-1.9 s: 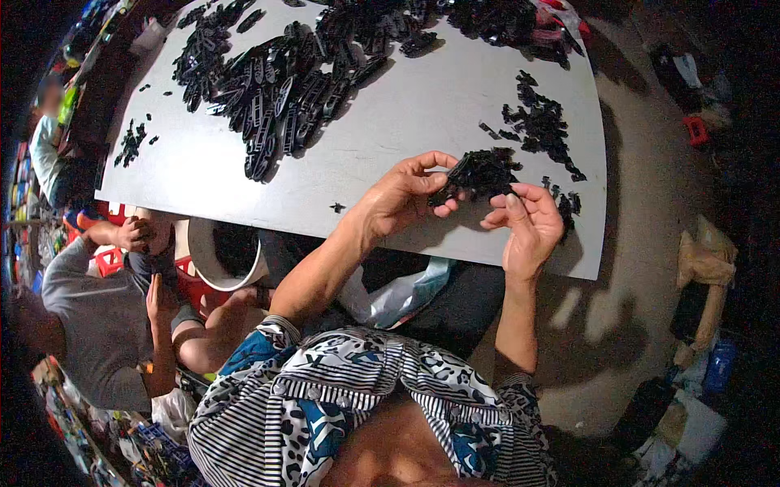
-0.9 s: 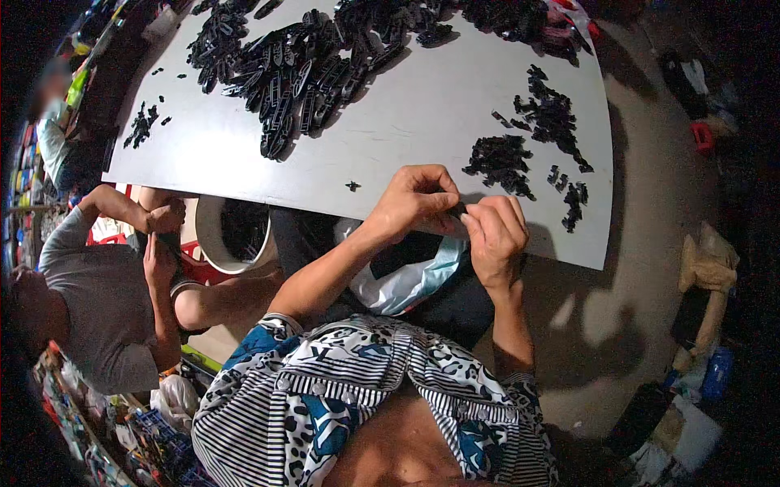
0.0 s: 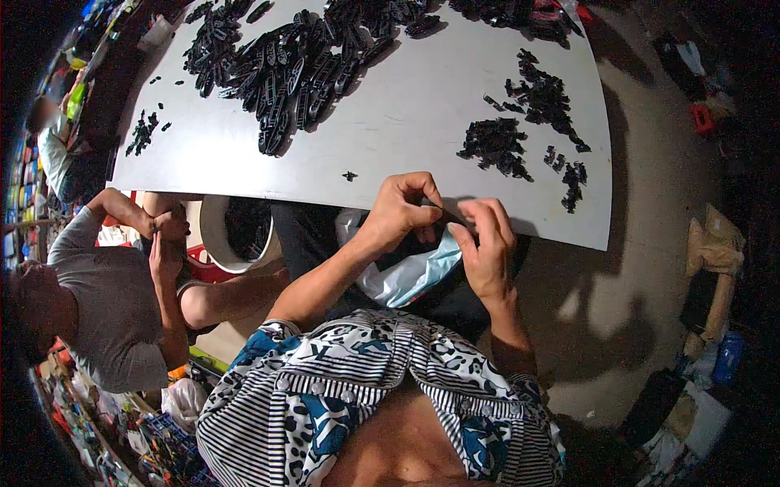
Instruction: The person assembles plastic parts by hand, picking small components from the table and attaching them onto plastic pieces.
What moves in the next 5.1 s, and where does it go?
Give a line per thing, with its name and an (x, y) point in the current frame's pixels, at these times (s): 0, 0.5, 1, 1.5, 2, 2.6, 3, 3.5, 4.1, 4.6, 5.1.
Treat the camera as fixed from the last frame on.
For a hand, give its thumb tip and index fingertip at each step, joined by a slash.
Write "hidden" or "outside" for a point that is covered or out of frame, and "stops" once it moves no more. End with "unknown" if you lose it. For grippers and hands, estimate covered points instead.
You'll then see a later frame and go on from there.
black oblong plastic shell: (439, 215) (418, 244) hidden hidden hidden hidden hidden hidden hidden hidden hidden
black oblong plastic shell: (377, 51) (377, 51) (377, 51) (360, 71) (442, 159) (454, 174) (452, 179) (454, 189) (423, 254) hidden hidden
small black plastic clip: hidden hidden hidden hidden (524, 170) (498, 177) (473, 184) hidden hidden hidden hidden
left hand: (439, 215)/(436, 210) (416, 243)/(415, 238) (359, 113)/(354, 94) (352, 80)/(347, 62) (448, 170)/(444, 153) (459, 187)/(455, 169) (462, 193)/(460, 175) (453, 189)/(453, 185) (421, 255)/(421, 249) (401, 96)/(401, 76) (386, 49)/(386, 36)
right hand: (457, 223)/(466, 214) (441, 233)/(449, 230) (553, 156)/(559, 156) (552, 154)/(560, 154) (526, 175)/(533, 165) (504, 187)/(513, 177) (471, 190)/(477, 182) (465, 198)/(476, 190) (465, 219)/(470, 216) (501, 166)/(508, 152) (505, 162)/(513, 151)

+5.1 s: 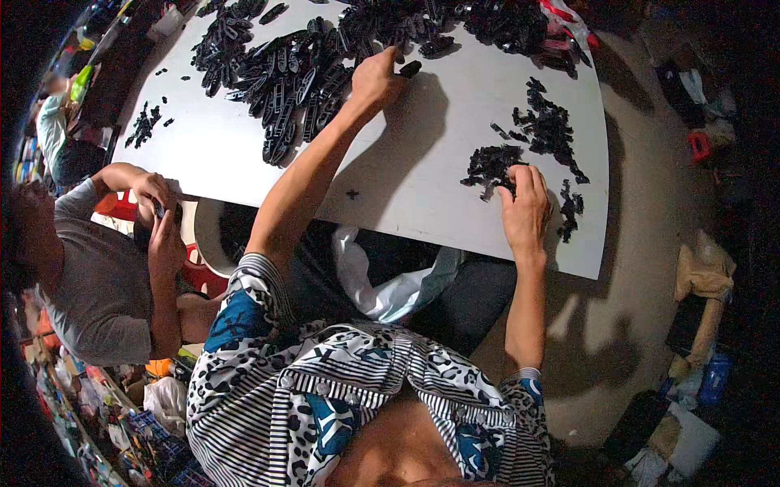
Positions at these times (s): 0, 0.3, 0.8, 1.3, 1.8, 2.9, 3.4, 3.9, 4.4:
black oblong plastic shell: (406, 71) (428, 113) (437, 161) (455, 180) (458, 183) (463, 198) (445, 232) (432, 244) hidden
small black plastic clip: hidden hidden hidden (513, 182) (515, 184) (472, 192) hidden hidden hidden
left hand: (404, 69)/(405, 56) (423, 109)/(431, 108) (438, 151)/(457, 153) (459, 178)/(472, 173) (459, 172)/(480, 175) (464, 177)/(473, 186) (454, 231)/(452, 231) (435, 241)/(433, 241) (401, 256)/(400, 248)
right hand: (508, 190)/(517, 180) (507, 193)/(513, 179) (503, 191)/(509, 183) (522, 180)/(524, 167) (523, 185)/(521, 171) (473, 196)/(480, 194) (456, 233)/(464, 232) (442, 248)/(447, 249) (451, 246)/(459, 244)

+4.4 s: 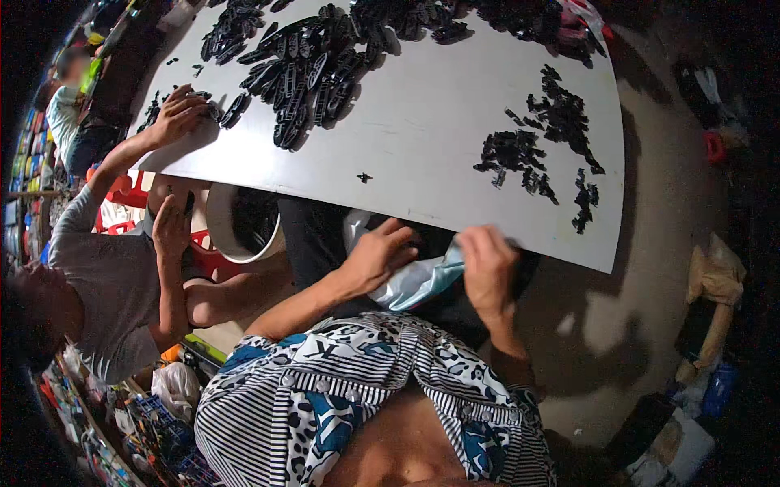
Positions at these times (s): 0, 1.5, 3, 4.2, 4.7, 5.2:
black oblong plastic shell: hidden hidden hidden (446, 182) (464, 187) (462, 185)
left hand: (410, 245)/(410, 236) (465, 208)/(469, 187) (422, 262)/(428, 251) (446, 188)/(452, 173) (466, 199)/(476, 185) (459, 181)/(480, 184)
right hand: (462, 235)/(471, 233) (499, 207)/(508, 203) (479, 181)/(484, 171) (504, 203)/(509, 200) (490, 206)/(498, 203) (486, 203)/(498, 200)

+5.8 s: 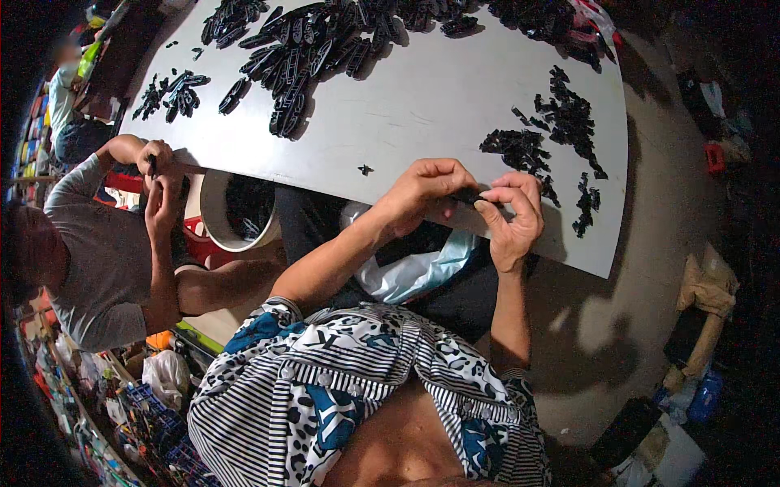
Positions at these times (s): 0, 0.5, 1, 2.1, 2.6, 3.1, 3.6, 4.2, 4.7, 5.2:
black oblong plastic shell: (467, 196) (464, 206) (462, 209) (433, 248) hidden hidden hidden hidden hidden hidden
black oblong plastic shell: (358, 57) (358, 57) (358, 57) (358, 57) (358, 57) (365, 50) (453, 157) (478, 190) stops
small black plastic clip: hidden hidden hidden hidden hidden (531, 188) (518, 198) (498, 195) (490, 199) (500, 194)
left hand: (466, 172)/(472, 187) (463, 206)/(460, 200) (455, 210)/(453, 203) (428, 245)/(425, 246) (407, 186)/(415, 176) (355, 55)/(354, 40) (447, 162)/(453, 149) (476, 195)/(485, 182) (479, 200)/(487, 186) (475, 172)/(496, 183)
right hand: (475, 201)/(490, 196) (475, 213)/(489, 209) (466, 222)/(482, 207) (495, 217)/(501, 213) (533, 190)/(542, 186) (539, 201)/(540, 192) (527, 207)/(535, 201) (510, 208)/(516, 201) (498, 205)/(505, 200) (511, 206)/(517, 202)

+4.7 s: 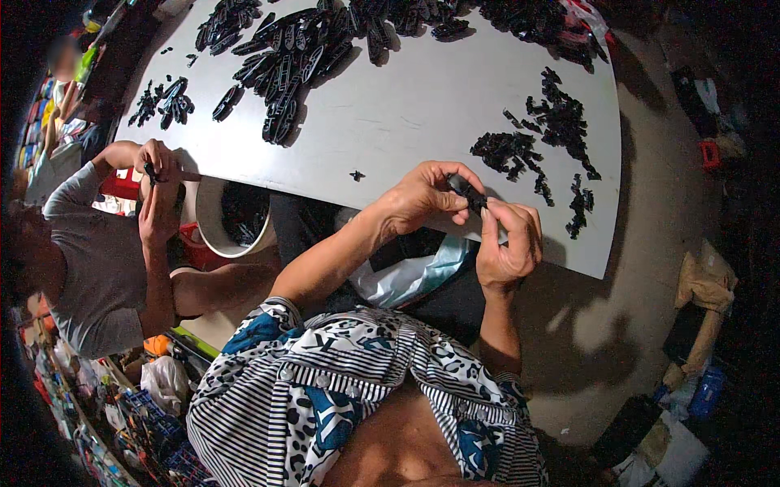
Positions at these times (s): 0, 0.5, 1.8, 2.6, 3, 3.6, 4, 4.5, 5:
black oblong plastic shell: (466, 191) (468, 196) (470, 209) hidden hidden hidden hidden hidden hidden
black oblong plastic shell: hidden hidden hidden hidden (341, 47) (382, 87) (460, 178) (473, 191) (475, 196)
small black plastic clip: hidden hidden hidden (540, 181) (540, 179) (526, 191) (523, 194) (515, 201) (492, 197)
left hand: (470, 203)/(479, 190) (467, 175)/(488, 186) (463, 209)/(461, 204) (428, 242)/(439, 233) (344, 56)/(340, 41) (385, 89)/(381, 68) (455, 179)/(461, 165) (464, 190)/(471, 176) (471, 197)/(479, 182)
right hand: (490, 208)/(496, 203) (503, 208)/(508, 205) (467, 217)/(476, 206) (535, 186)/(546, 181) (541, 186)/(547, 183) (531, 203)/(535, 193) (530, 204)/(531, 198) (514, 210)/(522, 203) (494, 204)/(502, 202)

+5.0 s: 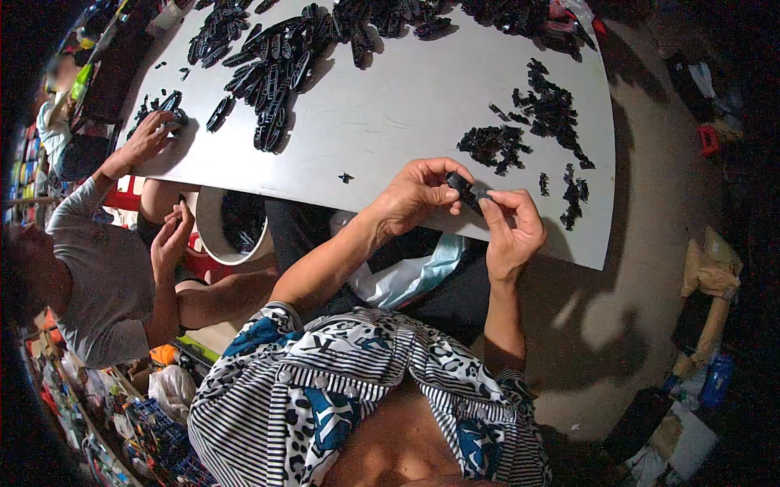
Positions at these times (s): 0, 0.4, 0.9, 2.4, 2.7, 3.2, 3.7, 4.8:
black oblong plastic shell: (360, 46) (360, 46) (360, 46) (360, 46) (360, 46) (351, 43) (428, 137) (467, 191)
small black plastic clip: (544, 184) (544, 184) (544, 184) (544, 184) (546, 184) (527, 191) (531, 195) (486, 195)
left hand: (461, 193)/(469, 179) (464, 189)/(480, 179) (466, 179)/(482, 186) (418, 256)/(424, 248) (389, 136)/(390, 130) (352, 50)/(346, 34) (425, 132)/(426, 120) (462, 198)/(479, 185)
right hand: (485, 200)/(493, 197) (485, 206)/(494, 202) (469, 212)/(482, 204) (479, 233)/(485, 226) (544, 189)/(558, 186) (537, 195)/(537, 189) (539, 204)/(535, 195) (480, 196)/(491, 189)

